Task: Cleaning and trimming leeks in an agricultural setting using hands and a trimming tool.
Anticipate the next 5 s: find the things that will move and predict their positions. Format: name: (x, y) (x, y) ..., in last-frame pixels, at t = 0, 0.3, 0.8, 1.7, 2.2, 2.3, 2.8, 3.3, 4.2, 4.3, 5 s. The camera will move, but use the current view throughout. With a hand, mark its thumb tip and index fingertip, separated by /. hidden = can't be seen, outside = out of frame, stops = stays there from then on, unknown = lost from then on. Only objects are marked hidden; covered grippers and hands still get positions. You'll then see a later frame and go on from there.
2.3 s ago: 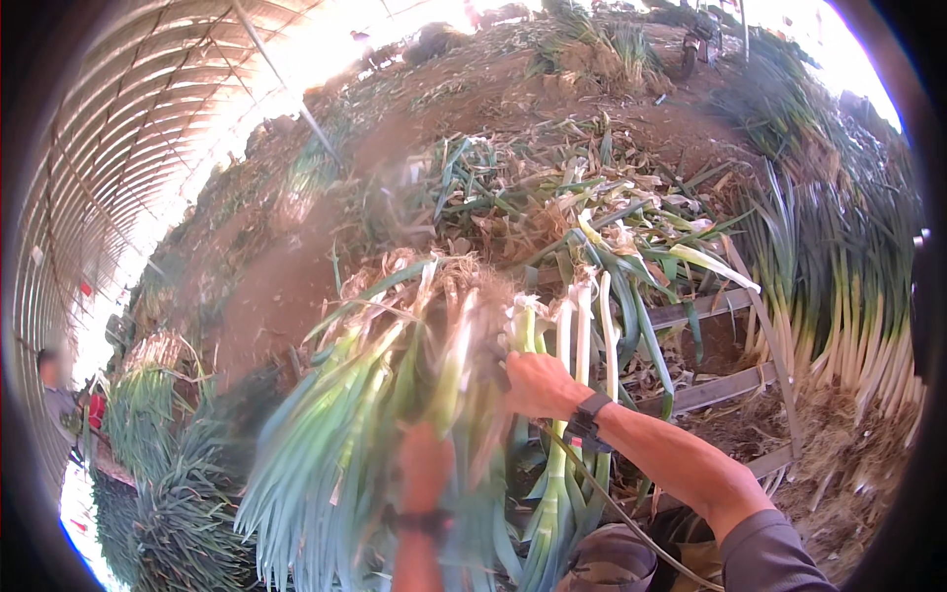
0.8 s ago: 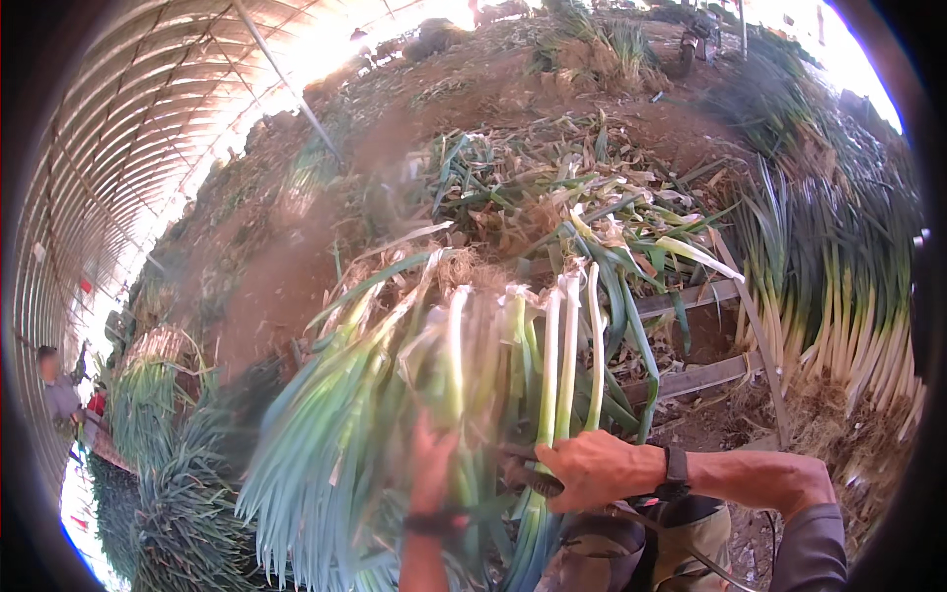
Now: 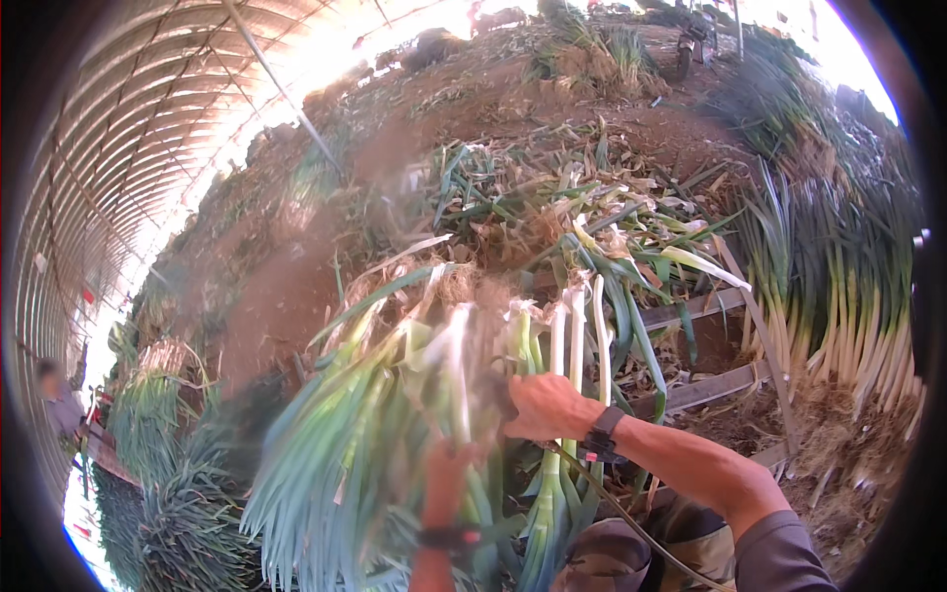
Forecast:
dark trimming tool with hose: (503, 397) (497, 377) (604, 427) (529, 456) (536, 476) (532, 467) (512, 393) (497, 353) (523, 456) (515, 464) (492, 382)
small bunch of white-stemmed leeks: hidden hidden hidden (447, 396) (461, 412) (462, 410) (463, 403) (464, 398) (412, 402) (416, 405) (438, 394)
left hand: (474, 446)/(471, 444) (473, 447)/(469, 443) (509, 442)/(495, 439) (447, 420)/(427, 406) (471, 434)/(451, 418) (472, 435)/(452, 417) (474, 436)/(455, 418) (476, 432)/(451, 413) (422, 422)/(416, 409) (422, 423)/(413, 410) (444, 414)/(429, 409)
right hand: (519, 419)/(530, 409) (517, 402)/(528, 397) (624, 475)/(633, 430) (555, 491)/(563, 449) (561, 510)/(573, 471) (554, 498)/(568, 461) (528, 426)/(543, 401) (513, 373)/(524, 366) (545, 487)/(550, 448) (539, 495)/(546, 459) (506, 408)/(519, 390)

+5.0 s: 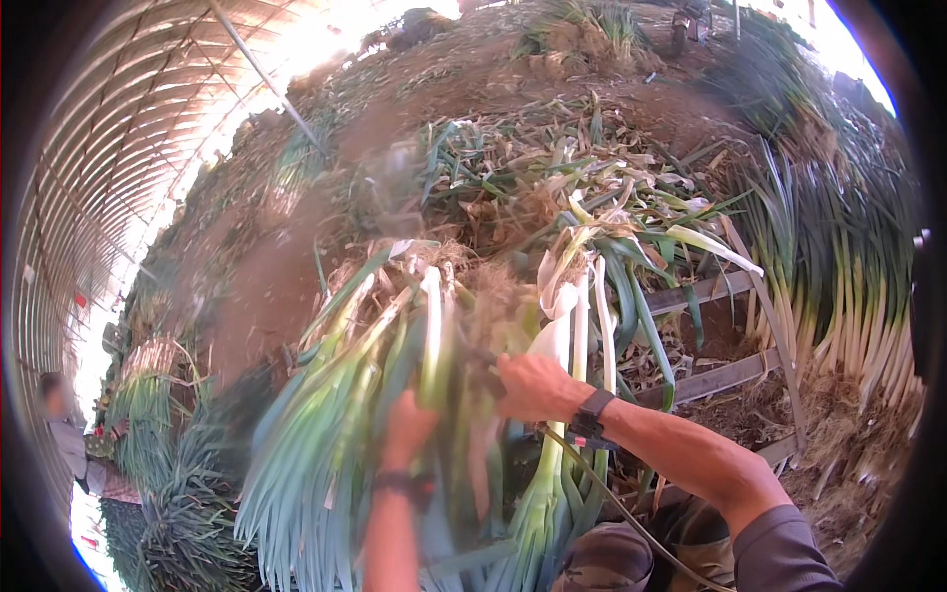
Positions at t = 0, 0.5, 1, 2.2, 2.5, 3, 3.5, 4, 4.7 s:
dark trimming tool with hose: (485, 374) (473, 348) (500, 465) (498, 369) (535, 451) (517, 457) (501, 386) (524, 420) (548, 469)
bunch of leeks with roots: (485, 407) (485, 407) (485, 407) (485, 407) (485, 407) (454, 427) (451, 414) (449, 424) (461, 432)
small bunch of white-stemmed leeks: (428, 388) (427, 387) (429, 394) (411, 396) (400, 404) (394, 413) stops
left hand: (435, 408)/(419, 403) (428, 416)/(412, 398) (443, 420)/(413, 409) (425, 414)/(408, 409) (415, 414)/(391, 387) (455, 468)/(445, 452) (465, 448)/(455, 438) (427, 443)/(416, 427) (504, 461)/(490, 444)
right hand: (501, 403)/(515, 383) (495, 377)/(506, 365) (516, 499)/(535, 469) (511, 400)/(521, 384) (554, 483)/(562, 457) (540, 492)/(557, 461) (507, 416)/(530, 391) (532, 455)/(549, 429) (582, 503)/(595, 468)

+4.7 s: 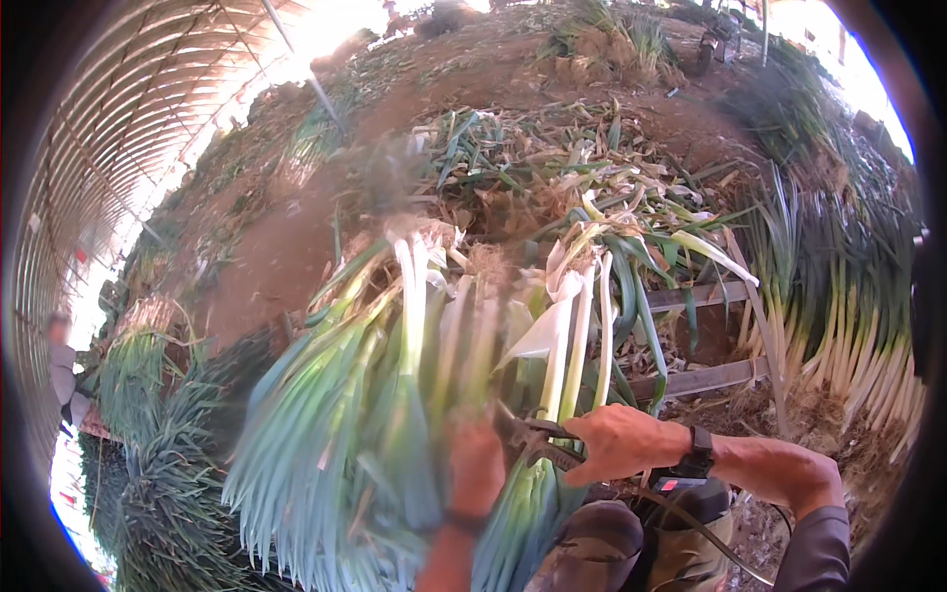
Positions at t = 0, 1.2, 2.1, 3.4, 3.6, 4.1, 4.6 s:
dark trimming tool with hose: (545, 441) (552, 394) (545, 430) (515, 380) (527, 386) (602, 369) (658, 389)
bunch of peeled leeks: (556, 410) (556, 410) (556, 410) (556, 410) (556, 410) (577, 423) (596, 421)
bunch of leeks with roots: (465, 400) (476, 394) (472, 403) (458, 379) (460, 378) (470, 386) (470, 386)
left hand: (499, 437)/(487, 419) (512, 452)/(517, 440) (497, 449)/(492, 430) (466, 408)/(457, 398) (467, 406)/(455, 392) (536, 419)/(527, 398) (535, 385)/(515, 364)
right hand: (574, 476)/(588, 445) (564, 424)/(579, 393) (564, 463)/(580, 441) (532, 397)/(548, 394) (544, 413)/(559, 400) (614, 409)/(631, 383) (664, 431)/(681, 383)

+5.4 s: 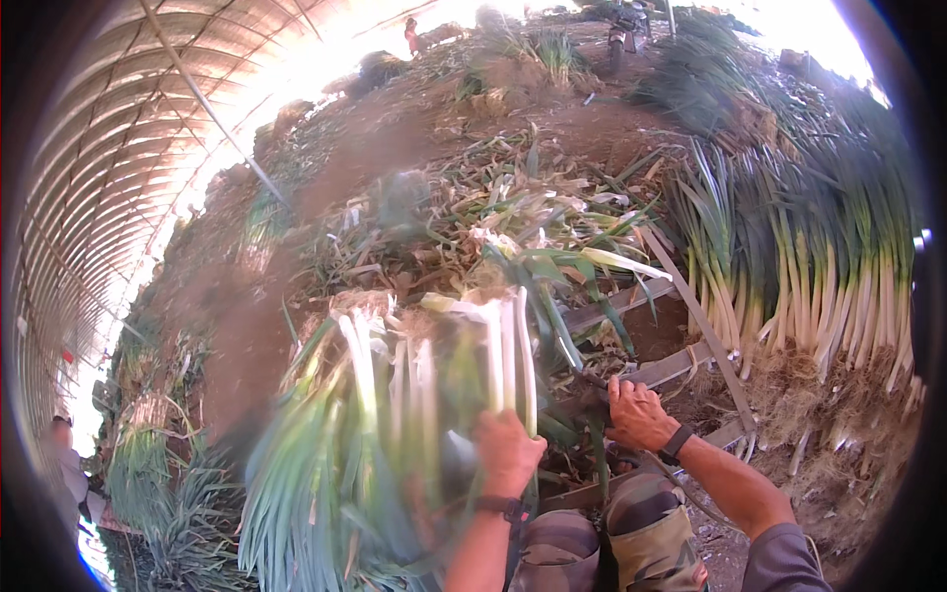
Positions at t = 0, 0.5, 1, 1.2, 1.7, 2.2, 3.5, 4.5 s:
dark trimming tool with hose: (592, 397) (590, 395) (590, 386) (588, 386) hidden hidden hidden (607, 410)
bunch of peeled leeks: (506, 429) (510, 425) (509, 411) (486, 421) (405, 499) (402, 539) (398, 564) outside
loose leek skins and leaves: hidden hidden hidden hidden hidden (474, 358) (507, 364) (494, 270)
left hand: (536, 438)/(505, 418) (524, 441)/(495, 411) (499, 427)/(474, 402) (478, 432)/(453, 406) (425, 503)/(403, 455) (455, 541)/(412, 504) (450, 580)/(426, 555) outside/(310, 575)
right hand: (610, 430)/(618, 377) (608, 432)/(617, 378) (604, 431)/(612, 379) (601, 432)/(611, 381) (478, 399)/(498, 302) (457, 314)/(460, 308) (450, 336)/(449, 323) (478, 226)/(476, 210)

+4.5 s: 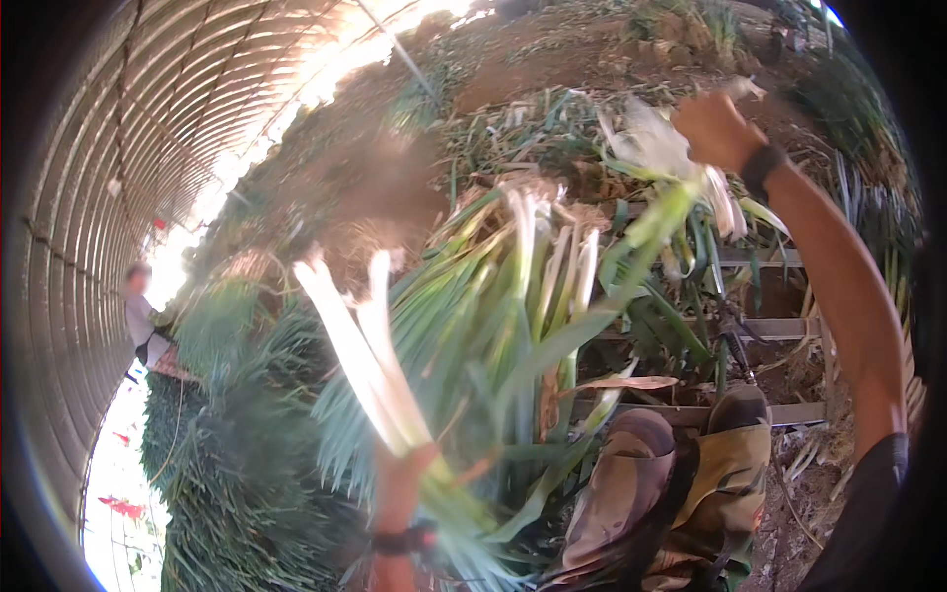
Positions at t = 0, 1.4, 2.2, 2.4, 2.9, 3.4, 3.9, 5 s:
bunch of peeled leeks: (405, 444) (478, 388) (749, 91) (826, 106) (839, 269) (838, 279) stops
bunch of leeks with roots: (568, 303) (568, 303) (568, 303) (568, 303) (568, 303) (568, 303) (569, 309) (617, 309)
small bunch of white-stemmed leeks: (516, 303) hidden hidden (573, 232) (514, 294) (514, 300) (521, 285) (521, 285)
loose leek skins and leaves: (669, 189) (701, 234) stops
left hand: (428, 450)/(411, 427) (465, 415)/(469, 387) (661, 215)/(689, 161) (603, 278)/(617, 249) (528, 354)/(525, 329) (508, 329)/(499, 315) (579, 348)/(563, 336) (592, 337)/(582, 325)
right hand: (683, 139)/(683, 125) (613, 335)/(566, 293) (828, 217)/(840, 174) (855, 230)/(866, 212) (816, 344)/(833, 323) (794, 298)/(795, 272) (653, 344)/(651, 326) (613, 322)/(607, 323)

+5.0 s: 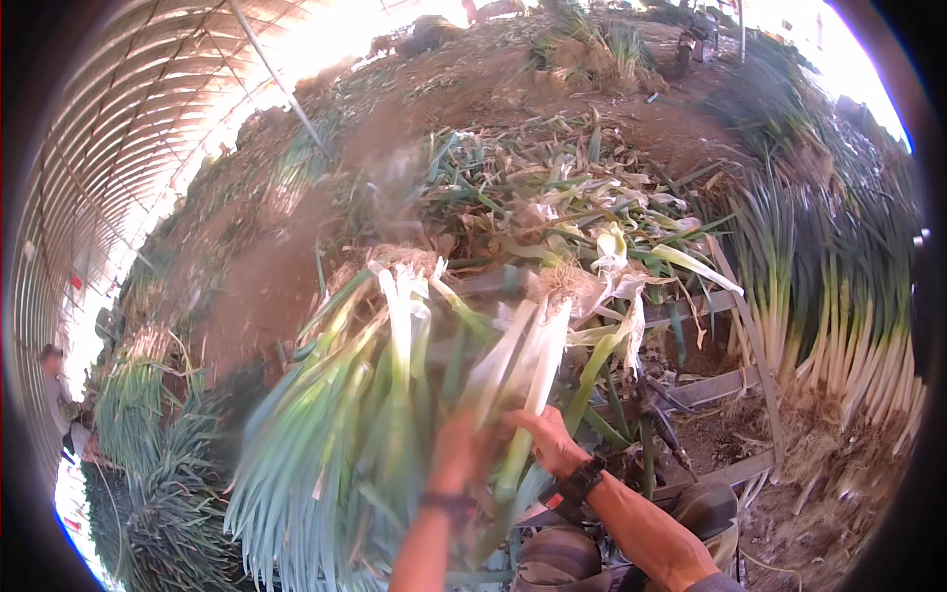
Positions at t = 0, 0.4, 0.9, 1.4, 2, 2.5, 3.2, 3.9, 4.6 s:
bunch of leeks with roots: (511, 414) (513, 402) (525, 420) (533, 413) (542, 404) (517, 420) (496, 456) (453, 507) (472, 516)
small bunch of white-stemmed leeks: (401, 385) (401, 385) (401, 385) (405, 388) (410, 387) (488, 431) hidden hidden hidden
left hand: (490, 430)/(478, 417) (472, 424)/(476, 417) (479, 435)/(485, 426) (406, 402)/(389, 391) (420, 410)/(406, 399) (494, 454)/(476, 439) (536, 451)/(487, 414) (491, 492)/(453, 458) (507, 490)/(477, 462)
right hand: (510, 419)/(504, 417) (511, 423)/(502, 392) (518, 401)/(505, 396) (518, 410)/(513, 392) (523, 401)/(519, 394) (508, 411)/(503, 385) (481, 467)/(479, 438) (490, 501)/(487, 431) (575, 384)/(576, 379)

